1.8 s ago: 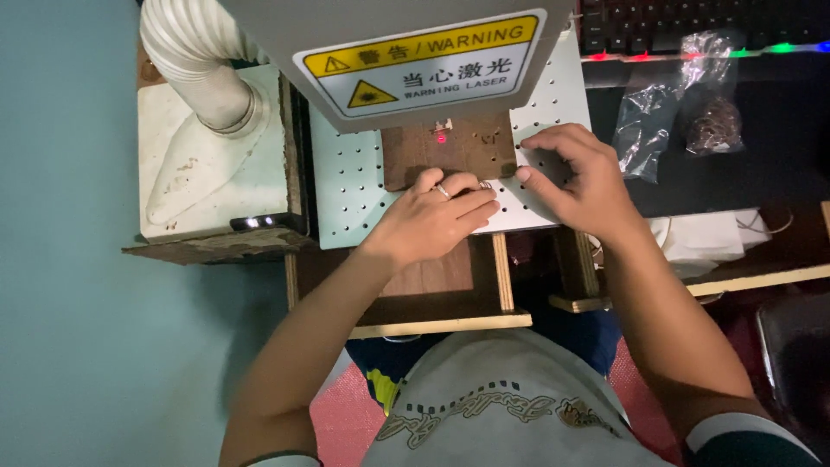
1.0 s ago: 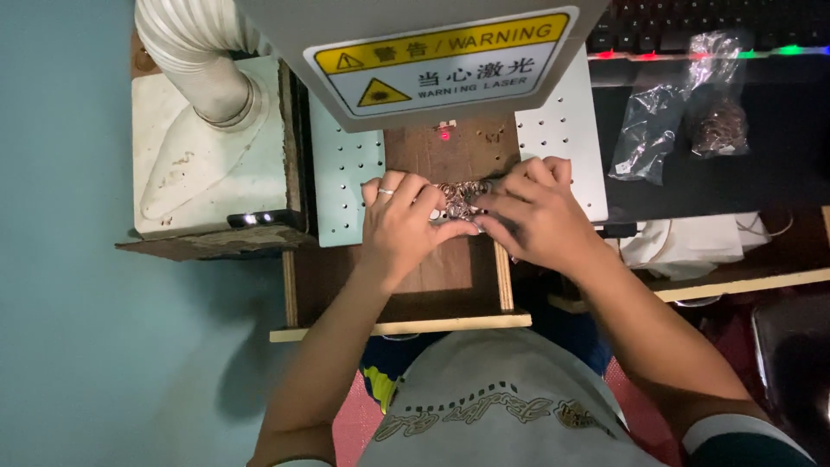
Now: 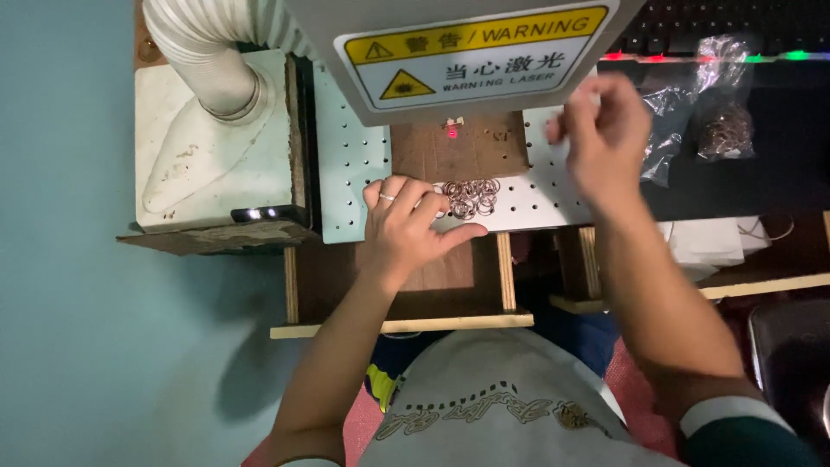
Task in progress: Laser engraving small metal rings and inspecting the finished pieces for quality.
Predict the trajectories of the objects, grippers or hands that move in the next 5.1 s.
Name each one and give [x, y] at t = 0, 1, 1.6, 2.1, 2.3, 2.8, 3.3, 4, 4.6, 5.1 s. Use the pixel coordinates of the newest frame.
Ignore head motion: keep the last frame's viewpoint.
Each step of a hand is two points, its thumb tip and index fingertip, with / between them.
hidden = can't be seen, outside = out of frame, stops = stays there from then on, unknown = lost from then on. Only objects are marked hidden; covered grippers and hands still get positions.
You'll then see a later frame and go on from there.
small metal ring: hidden hidden [436, 214] [501, 270] [498, 277] [514, 283] [508, 294] [512, 304] [508, 297] [506, 293]
small metal ring: hidden hidden [496, 161] [514, 260] [525, 271] [523, 283] [521, 301] [517, 306] [515, 298] [512, 294]
left hand: [489, 230]/[439, 216] [459, 205]/[432, 210] [455, 230]/[438, 220] [496, 277]/[493, 267] [489, 288]/[490, 284] [509, 298]/[509, 283] [492, 285]/[497, 272] [512, 291]/[507, 281] [506, 306]/[507, 298] [502, 302]/[502, 296]
right hand: [577, 91]/[576, 98] [517, 93]/[526, 94] [492, 148]/[505, 150] [508, 265]/[514, 275] [516, 280]/[532, 287] [515, 293]/[522, 289] [520, 306]/[529, 304] [521, 308]/[525, 314] [521, 301]/[522, 299] [521, 302]/[524, 301]

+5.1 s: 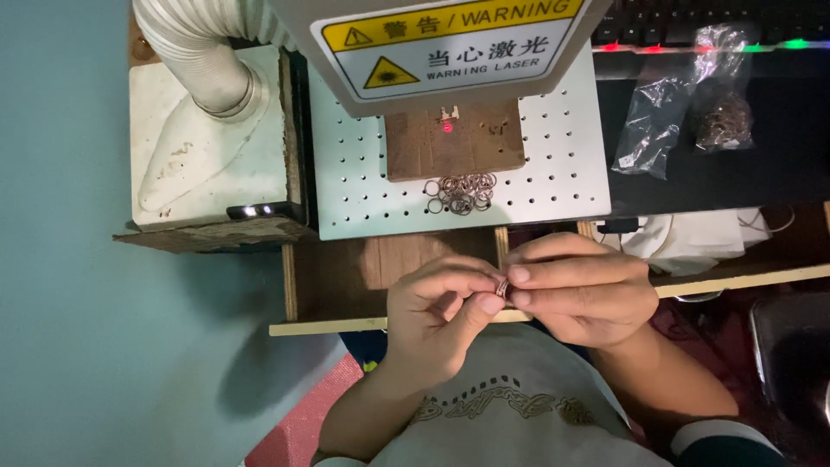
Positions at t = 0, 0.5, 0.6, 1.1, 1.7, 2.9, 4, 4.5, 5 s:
small metal ring: [501, 288] [503, 289] [503, 288] [501, 299] [492, 286] [514, 314] [515, 335] [515, 328] [503, 324]
small metal ring: [506, 289] [507, 290] [507, 290] [510, 298] [493, 286] [519, 314] [520, 335] [519, 328] [508, 324]
left hand: [496, 297]/[496, 291] [500, 294]/[499, 293] [500, 294]/[502, 291] [497, 304]/[502, 299] [484, 286]/[493, 294] [507, 326]/[504, 286] [522, 353]/[458, 293] [497, 335]/[470, 265] [495, 328]/[460, 268]
right hand: [515, 296]/[518, 295] [512, 298]/[515, 294] [513, 292]/[513, 292] [507, 305]/[532, 290] [496, 302]/[513, 258] [513, 322]/[515, 305] [519, 341]/[517, 321] [517, 337]/[515, 309] [507, 333]/[507, 309]

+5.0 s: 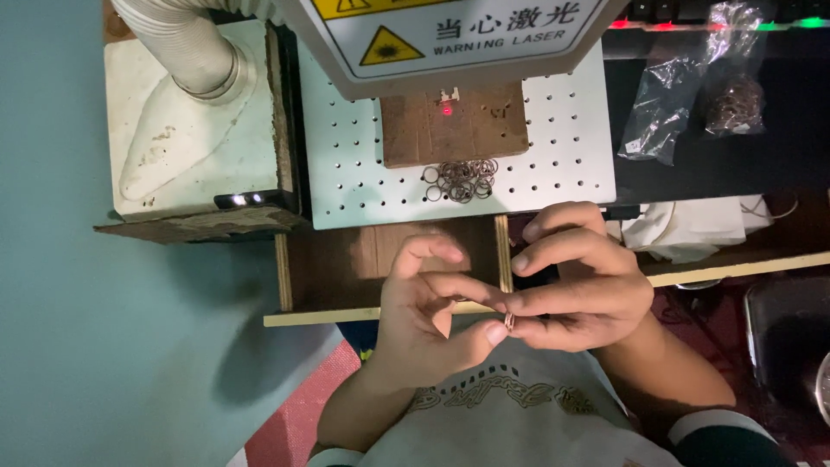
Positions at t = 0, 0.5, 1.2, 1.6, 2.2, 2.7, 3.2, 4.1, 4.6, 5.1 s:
small metal ring: [507, 320] [503, 327] [492, 330] [492, 319] [494, 330] [484, 313] [488, 300] hidden hidden [465, 192]
small metal ring: [512, 320] [533, 324] [522, 304] [521, 300] [516, 298] [519, 307] [523, 301] hidden hidden hidden
left hand: [499, 325]/[461, 262] [492, 337]/[454, 274] [483, 341]/[436, 288] [486, 335]/[434, 288] [483, 341]/[433, 299] [472, 325]/[434, 277] [483, 314]/[432, 271] [435, 275]/[423, 236] [479, 210]/[459, 181] [446, 194]/[452, 191]
right hand: [511, 330]/[511, 305] [521, 332]/[529, 306] [516, 315]/[525, 288] [515, 313]/[525, 288] [508, 313]/[514, 283] [510, 315]/[520, 290] [509, 308]/[526, 283] [501, 25]/outside [480, 176]/[493, 157] [457, 202]/[467, 182]

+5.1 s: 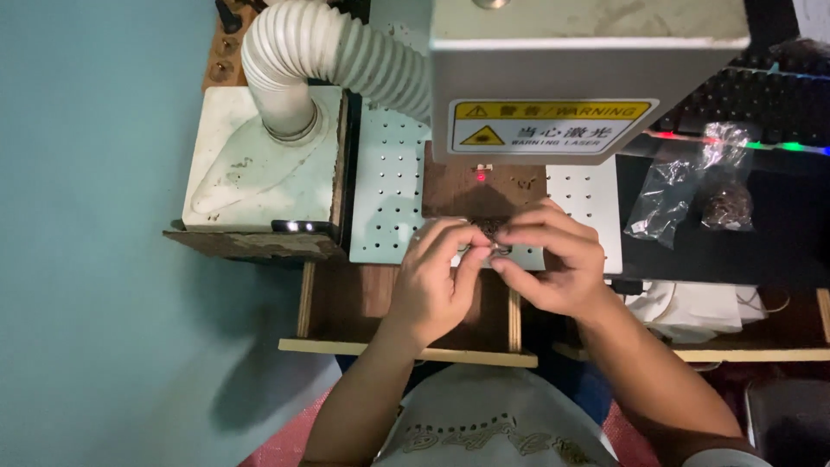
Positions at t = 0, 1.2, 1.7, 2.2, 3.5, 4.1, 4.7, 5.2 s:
small metal ring: [497, 248] hidden hidden [483, 177] [482, 176] hidden hidden hidden
left hand: [480, 247]/[485, 245] [473, 168]/[466, 176] [468, 165]/[466, 176] [472, 183]/[469, 180] [478, 166]/[475, 147] [445, 220]/[422, 165] stops
right hand: [489, 255]/[499, 240] [508, 162]/[516, 166] [516, 167]/[518, 162] [498, 174]/[506, 169] [489, 164]/[498, 163] [523, 234]/[533, 194] [526, 232]/[534, 189] [523, 233]/[530, 188]

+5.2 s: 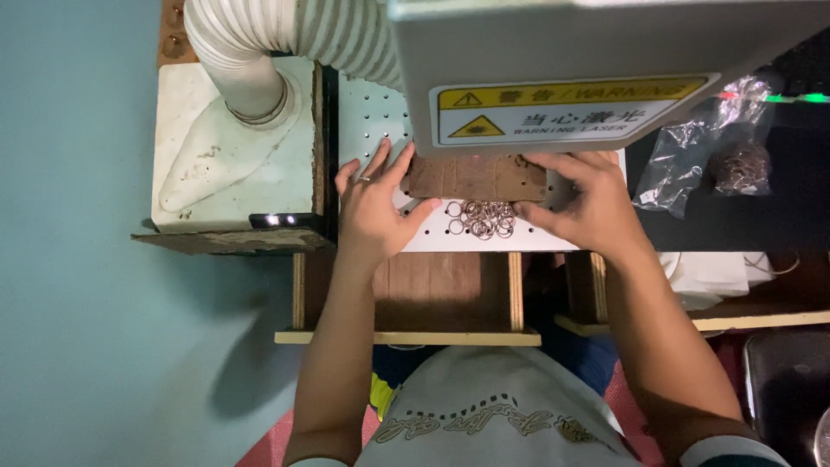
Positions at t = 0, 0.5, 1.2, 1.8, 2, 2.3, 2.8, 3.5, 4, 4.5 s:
small metal ring: hidden hidden hidden hidden hidden hidden hidden hidden [505, 219] [522, 212]
right hand: [524, 212]/[530, 162] [528, 211]/[533, 163] [524, 210]/[532, 162] [524, 210]/[533, 159] [527, 209]/[539, 159] [541, 193]/[551, 155] [545, 141]/[537, 115] [515, 112]/[517, 103] [518, 221]/[517, 219] [532, 213]/[526, 216]

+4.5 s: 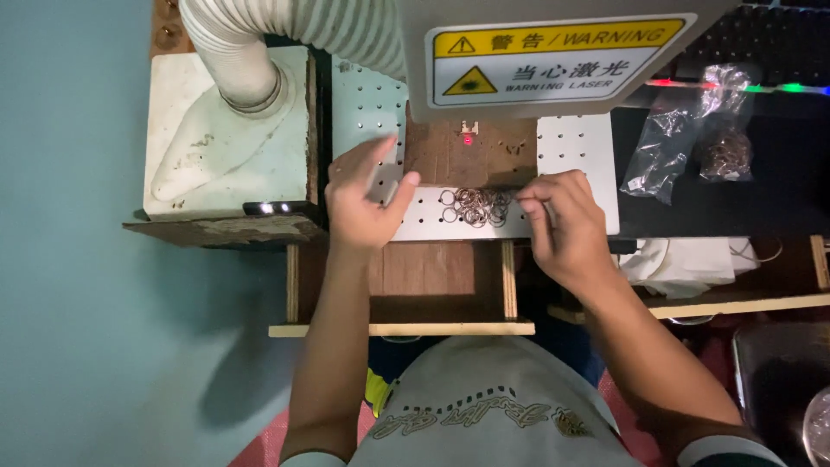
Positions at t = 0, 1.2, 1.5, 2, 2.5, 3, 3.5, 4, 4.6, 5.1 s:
small metal ring: [514, 196] [479, 135] [469, 137] stops
left hand: [431, 190]/[400, 145] [451, 147]/[451, 134] [454, 147]/[455, 131] [457, 141]/[456, 126] [431, 178]/[408, 142] [430, 192]/[402, 136] [429, 193]/[404, 142] [426, 193]/[405, 136] [429, 192]/[405, 135] [431, 193]/[398, 137]
right hand: [524, 196]/[518, 200] [489, 140]/[497, 139] [482, 135]/[494, 131] [476, 128]/[483, 129] [527, 156]/[532, 137] [522, 179]/[529, 146] [518, 181]/[528, 145] [518, 180]/[529, 148] [517, 180]/[529, 146] [516, 175]/[527, 140]

